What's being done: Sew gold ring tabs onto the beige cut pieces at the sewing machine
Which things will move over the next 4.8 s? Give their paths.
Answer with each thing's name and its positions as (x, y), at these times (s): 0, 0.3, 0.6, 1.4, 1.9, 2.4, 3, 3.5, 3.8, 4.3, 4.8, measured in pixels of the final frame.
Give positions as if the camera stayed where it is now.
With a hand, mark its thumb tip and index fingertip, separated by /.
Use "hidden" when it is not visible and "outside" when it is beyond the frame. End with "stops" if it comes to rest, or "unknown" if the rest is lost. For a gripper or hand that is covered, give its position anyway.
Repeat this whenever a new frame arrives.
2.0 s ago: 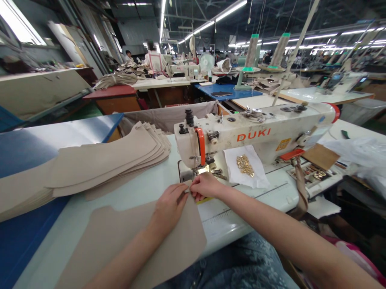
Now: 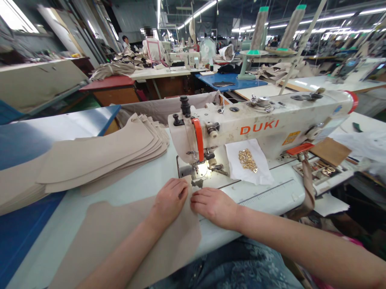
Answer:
beige cut fabric piece: (133, 238) (134, 236) (136, 236) (132, 241) (147, 214) (149, 212) (148, 217) (146, 216) (146, 213) (147, 215) (147, 217)
beige tab with gold ring: hidden hidden hidden (191, 184) (197, 171) stops
left hand: (186, 186)/(189, 191) (187, 185)/(190, 189) (187, 185)/(190, 189) (189, 186)/(192, 188) (196, 173)/(199, 175) (196, 170)/(198, 172) (194, 174)/(198, 173) (194, 176)/(199, 173) (193, 173)/(198, 172) stops
right hand: (193, 211)/(194, 210) (193, 210)/(193, 210) (193, 210)/(194, 210) (192, 198)/(192, 197) (199, 185)/(200, 184) (199, 182)/(200, 183) (200, 183)/(199, 182) (199, 184)/(200, 184) (200, 183)/(199, 182) stops

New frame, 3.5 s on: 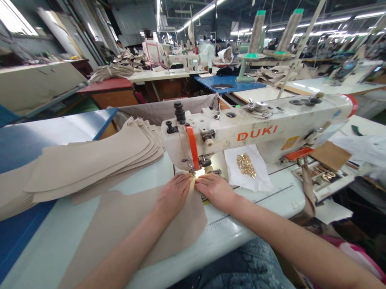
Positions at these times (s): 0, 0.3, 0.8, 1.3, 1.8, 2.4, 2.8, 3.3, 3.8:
beige cut fabric piece: (140, 226) (140, 223) (141, 225) (141, 227) (114, 273) outside (86, 159) (93, 160) (93, 160)
beige cut fabric piece: (13, 185) (13, 185) (13, 185) (13, 185) (13, 185) (13, 185) (13, 185) outside hidden
beige tab with gold ring: (194, 178) (194, 177) (194, 177) (194, 177) (183, 204) hidden hidden hidden hidden
left hand: (190, 183)/(196, 179) (190, 180)/(195, 178) (191, 179)/(194, 177) (190, 178)/(194, 178) (177, 224)/(180, 206) outside (116, 163)/(111, 157) outside outside
right hand: (196, 191)/(197, 191) (197, 190)/(197, 189) (196, 190)/(196, 189) (197, 190)/(196, 187) (187, 221)/(186, 219) (187, 222)/(180, 214) (187, 221)/(182, 213) stops

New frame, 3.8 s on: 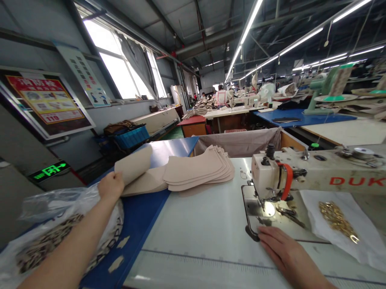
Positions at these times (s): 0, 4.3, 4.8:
beige cut fabric piece: (134, 165) (216, 226) (216, 226)
small gold ring: hidden (321, 215) (289, 241)
small beige fabric strip: hidden (266, 239) (279, 238)
left hand: (126, 166)/(132, 174) (265, 239)/(265, 239) (277, 242)/(283, 247)
right hand: (264, 244)/(256, 237) (323, 217)/(315, 210) (293, 243)/(287, 241)

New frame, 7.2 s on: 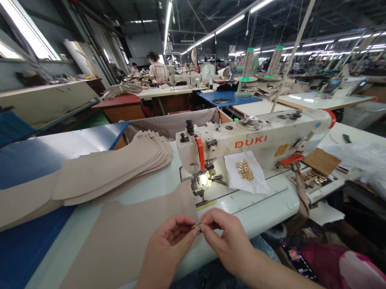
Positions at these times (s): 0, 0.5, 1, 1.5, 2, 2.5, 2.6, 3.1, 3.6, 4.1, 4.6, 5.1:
beige cut fabric piece: (130, 233) (130, 233) (130, 233) (135, 239) (138, 247) (141, 245) stops
small gold ring: (200, 226) (200, 229) (200, 225) (197, 205) (192, 196) (191, 195) (191, 195) hidden hidden hidden hidden hidden
small beige fabric strip: (197, 226) (197, 229) (195, 227) (193, 205) (189, 197) (188, 196) (189, 196) hidden hidden hidden hidden hidden
left hand: (199, 232)/(193, 227) (198, 231)/(189, 232) (195, 231)/(190, 236) (189, 206)/(189, 190) (186, 202)/(189, 200) (189, 197)/(192, 201) (189, 197)/(192, 202) (188, 197)/(193, 200) stops
right hand: (203, 227)/(201, 236) (201, 230)/(201, 231) (203, 229)/(200, 237) (201, 207)/(199, 208) (195, 199)/(192, 203) (193, 197)/(192, 204) (193, 196)/(193, 203) (207, 226)/(200, 223) (195, 222)/(196, 222) (195, 221)/(196, 222) (194, 211)/(194, 211) (194, 209)/(195, 209)

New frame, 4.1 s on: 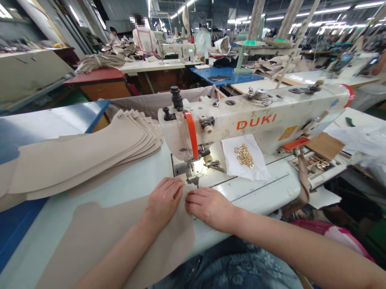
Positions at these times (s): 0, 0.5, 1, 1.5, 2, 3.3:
beige cut fabric piece: (124, 239) (124, 239) (124, 241) (141, 215) (141, 213) (136, 212)
left hand: (183, 186)/(186, 188) (182, 187)/(186, 187) (182, 188)/(187, 187) (191, 172)/(194, 172) (191, 171)/(194, 171) (188, 176)/(193, 171)
right hand: (188, 212)/(190, 212) (186, 201)/(187, 200) (187, 199)/(188, 198) (194, 183)/(195, 182) stops

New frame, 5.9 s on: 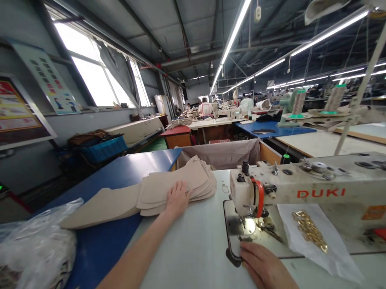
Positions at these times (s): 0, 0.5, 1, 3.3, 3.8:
beige cut fabric piece: (104, 205) (101, 207) (96, 206) outside (193, 259)
left hand: (188, 190)/(186, 183) (136, 204)/(127, 196) (99, 202)/(102, 211) unknown
right hand: (248, 260)/(238, 254) (247, 260)/(239, 257) (248, 263)/(238, 259) outside/(226, 275) (239, 274)/(231, 277)

